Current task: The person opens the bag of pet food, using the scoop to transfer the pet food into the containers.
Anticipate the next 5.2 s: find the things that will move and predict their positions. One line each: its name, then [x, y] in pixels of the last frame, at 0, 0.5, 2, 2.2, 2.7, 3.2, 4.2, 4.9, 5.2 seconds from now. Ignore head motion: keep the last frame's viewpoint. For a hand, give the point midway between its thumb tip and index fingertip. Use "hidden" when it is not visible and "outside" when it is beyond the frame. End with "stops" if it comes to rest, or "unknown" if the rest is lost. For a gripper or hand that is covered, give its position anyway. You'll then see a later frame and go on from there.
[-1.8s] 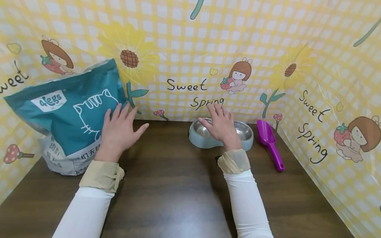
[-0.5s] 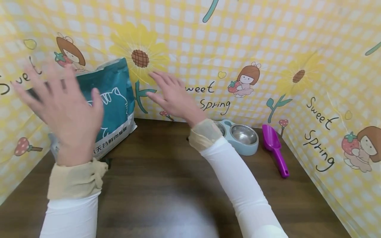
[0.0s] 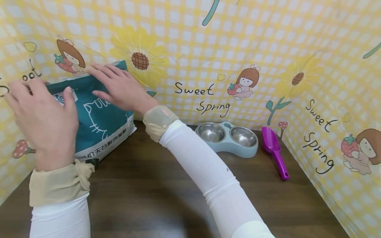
teal and white pet food bag: [88, 118] [88, 119] [131, 121] [135, 121] [135, 121] stops
left hand: [47, 82] [55, 81] [101, 85] [104, 85] [103, 83] [104, 82] [143, 83] [149, 81] [153, 80]
right hand: [86, 81] [93, 83] [133, 85] [137, 85] [143, 87] [142, 86] [161, 86] [158, 85] [157, 85]

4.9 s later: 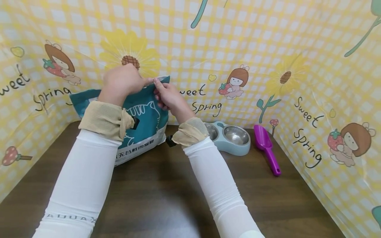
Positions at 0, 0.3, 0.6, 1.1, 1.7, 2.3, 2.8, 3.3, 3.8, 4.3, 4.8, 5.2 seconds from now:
left hand: [140, 83] [144, 82] [145, 81] [142, 81] [137, 79] [134, 76] [132, 76] [139, 84] [137, 94] [134, 90] [129, 86] [125, 85]
right hand: [149, 87] [148, 87] [149, 87] [152, 89] [155, 92] [156, 94] [160, 93] [157, 93] [145, 99] [143, 100] [143, 101] [145, 105]

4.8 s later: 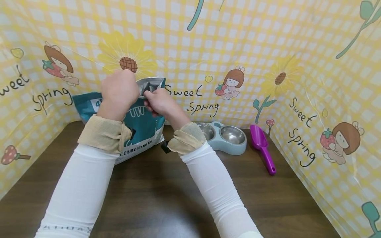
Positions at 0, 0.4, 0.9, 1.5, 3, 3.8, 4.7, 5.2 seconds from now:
left hand: [127, 87] [123, 86] [127, 88] [120, 98] [114, 91] [109, 90] [112, 96] [103, 89]
right hand: [141, 101] [142, 105] [143, 103] [128, 107] [131, 110] [134, 108] [134, 104] [129, 103]

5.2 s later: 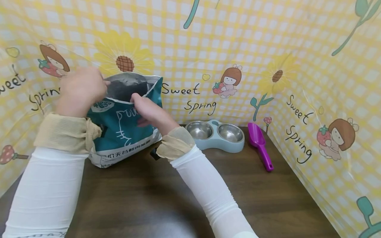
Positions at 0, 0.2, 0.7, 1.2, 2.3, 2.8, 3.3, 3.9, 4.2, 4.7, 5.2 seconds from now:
teal and white pet food bag: [122, 122] [117, 122] [91, 119] [107, 131] [114, 137] [117, 141] [115, 140] [113, 142] [106, 138] [104, 139] [106, 142]
left hand: [100, 88] [89, 82] [64, 78] [94, 102] [108, 110] [122, 127] [123, 122] [110, 130] [104, 127] [112, 138] [112, 127]
right hand: [126, 102] [123, 103] [114, 110] [136, 141] [146, 158] [144, 160] [148, 156] [130, 146] [125, 143] [131, 147] [134, 154]

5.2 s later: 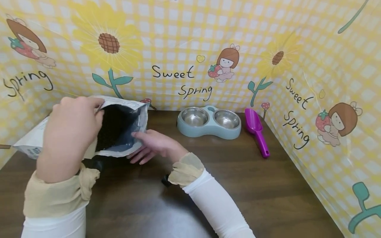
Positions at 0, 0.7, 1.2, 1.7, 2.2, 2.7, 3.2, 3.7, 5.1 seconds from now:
left hand: [97, 112] [89, 124] [93, 127] [94, 126] [97, 123] [96, 119] [95, 118] [94, 118] [92, 116]
right hand: [125, 141] [120, 154] [129, 163] [129, 160] [133, 154] [135, 156] [136, 155] [137, 155] [241, 99]

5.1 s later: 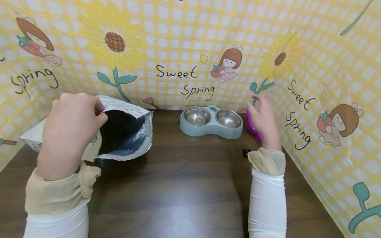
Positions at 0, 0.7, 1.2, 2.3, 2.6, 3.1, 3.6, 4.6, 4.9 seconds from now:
purple plastic scoop: [255, 129] [255, 129] [257, 131] [258, 131] [262, 126] [257, 111] [226, 114] [168, 137] [151, 135]
right hand: [243, 99] [261, 132] [253, 143] [253, 139] [255, 133] [254, 122] [234, 127] [185, 144] [170, 142]

